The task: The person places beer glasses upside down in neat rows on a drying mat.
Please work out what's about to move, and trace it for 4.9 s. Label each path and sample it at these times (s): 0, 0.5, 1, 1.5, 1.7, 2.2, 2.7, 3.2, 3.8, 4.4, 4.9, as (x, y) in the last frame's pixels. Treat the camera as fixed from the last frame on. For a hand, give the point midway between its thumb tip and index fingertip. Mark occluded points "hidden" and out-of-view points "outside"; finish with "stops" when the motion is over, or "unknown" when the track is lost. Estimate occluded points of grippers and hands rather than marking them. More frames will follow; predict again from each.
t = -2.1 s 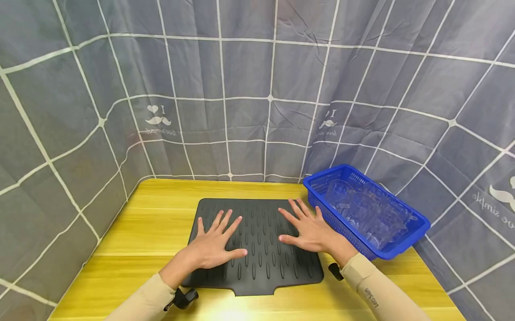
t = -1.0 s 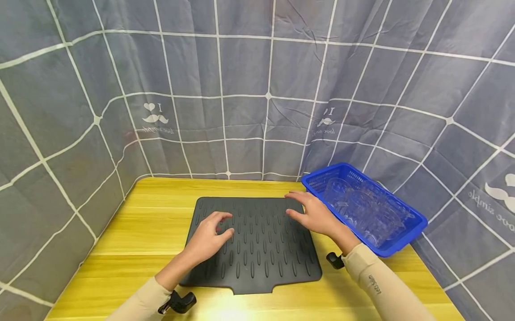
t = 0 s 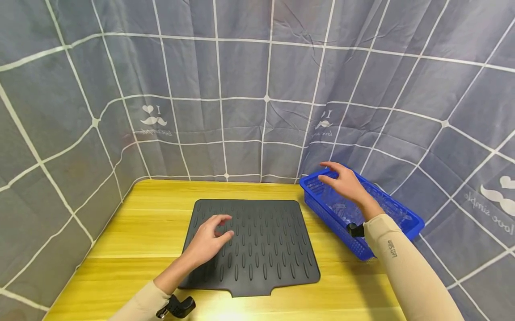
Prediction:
clear glass beer mug: (337, 192) (337, 192) (337, 192) (337, 192) (337, 192) (335, 191) (333, 189) (330, 185) (326, 177) (320, 174) (312, 180)
right hand: (317, 170) (325, 169) (327, 177) (325, 184) (325, 187) (326, 188) (327, 183) (329, 174) (328, 165) (325, 163) (321, 166)

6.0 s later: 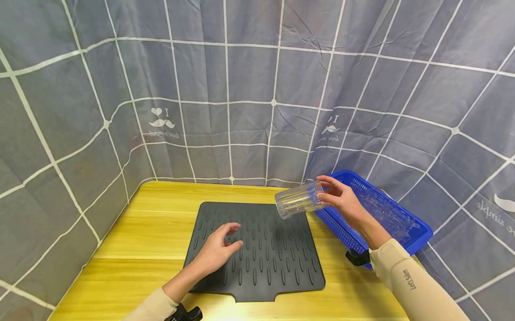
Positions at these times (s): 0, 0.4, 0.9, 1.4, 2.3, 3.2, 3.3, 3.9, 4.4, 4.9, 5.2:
clear glass beer mug: (299, 200) (294, 208) (285, 213) (277, 217) (266, 218) (263, 220) (262, 220) (259, 217) (253, 218) (243, 211) (236, 207)
left hand: (240, 235) (240, 233) (243, 229) (243, 227) (243, 220) (244, 216) (243, 216) (242, 212) (236, 208) (227, 200) (223, 195)
right hand: (315, 186) (309, 195) (300, 201) (292, 206) (282, 208) (278, 210) (278, 210) (276, 210) (279, 211) (279, 215) (278, 217)

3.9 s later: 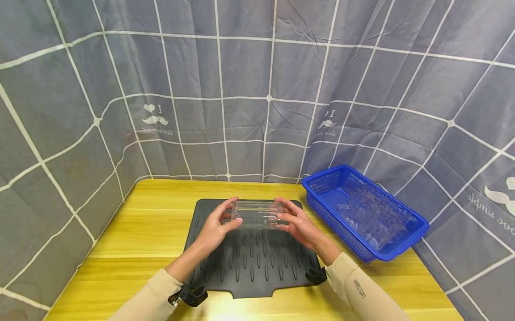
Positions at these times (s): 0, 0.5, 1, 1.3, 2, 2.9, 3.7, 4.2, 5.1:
clear glass beer mug: (256, 214) (250, 215) (239, 209) (233, 205) (222, 197) (216, 198) stops
left hand: (238, 209) (232, 206) (223, 197) (219, 193) (214, 183) (213, 181) (212, 184) (213, 184) (217, 185)
right hand: (272, 207) (276, 208) (276, 212) (275, 214) (276, 215) stops

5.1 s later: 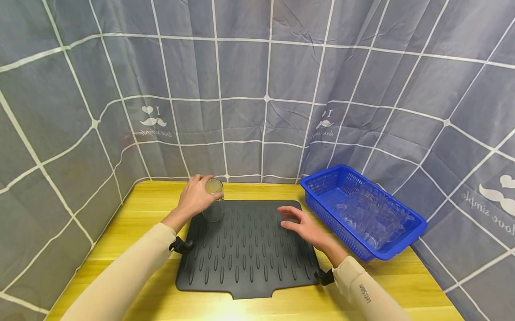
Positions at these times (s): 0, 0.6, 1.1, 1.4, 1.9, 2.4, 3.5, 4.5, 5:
left hand: (215, 186) (221, 184) (231, 191) (234, 199) (239, 213) (242, 221) (244, 229) stops
right hand: (277, 217) (278, 215) (279, 210) (280, 209) (282, 207) (289, 201) (326, 187) (348, 190) (346, 197)

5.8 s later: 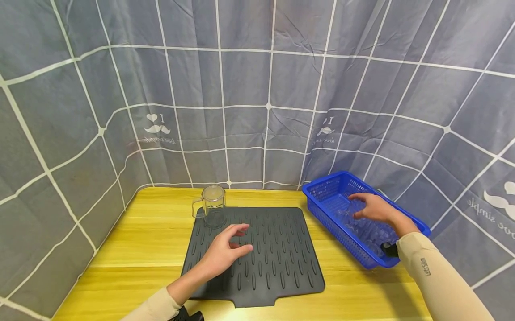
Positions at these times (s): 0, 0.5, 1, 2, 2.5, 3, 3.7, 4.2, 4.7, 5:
clear glass beer mug: (356, 212) (354, 210) (353, 205) (351, 196) (343, 193) (332, 194) (319, 202) (307, 209) (296, 216) (290, 220)
right hand: (348, 208) (348, 207) (351, 200) (356, 184) (351, 180) (343, 180) (334, 190) (324, 199) (313, 206) (308, 210)

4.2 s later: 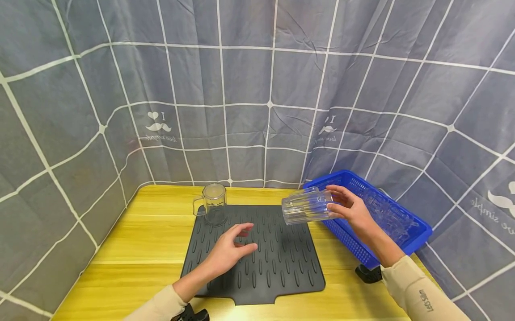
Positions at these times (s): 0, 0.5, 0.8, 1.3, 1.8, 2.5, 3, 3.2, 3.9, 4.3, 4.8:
clear glass beer mug: (307, 207) (296, 214) (290, 218) (282, 223) (275, 226) (272, 225) (269, 222) (268, 220) (260, 209) (257, 205) (254, 202)
left hand: (253, 235) (254, 233) (256, 231) (256, 228) (253, 225) (251, 221) (251, 215) (251, 211) (252, 195) (254, 190) (255, 188)
right hand: (324, 196) (313, 204) (309, 208) (300, 213) (293, 216) (290, 217) (288, 219) (287, 219) (287, 225) (288, 227) (290, 230)

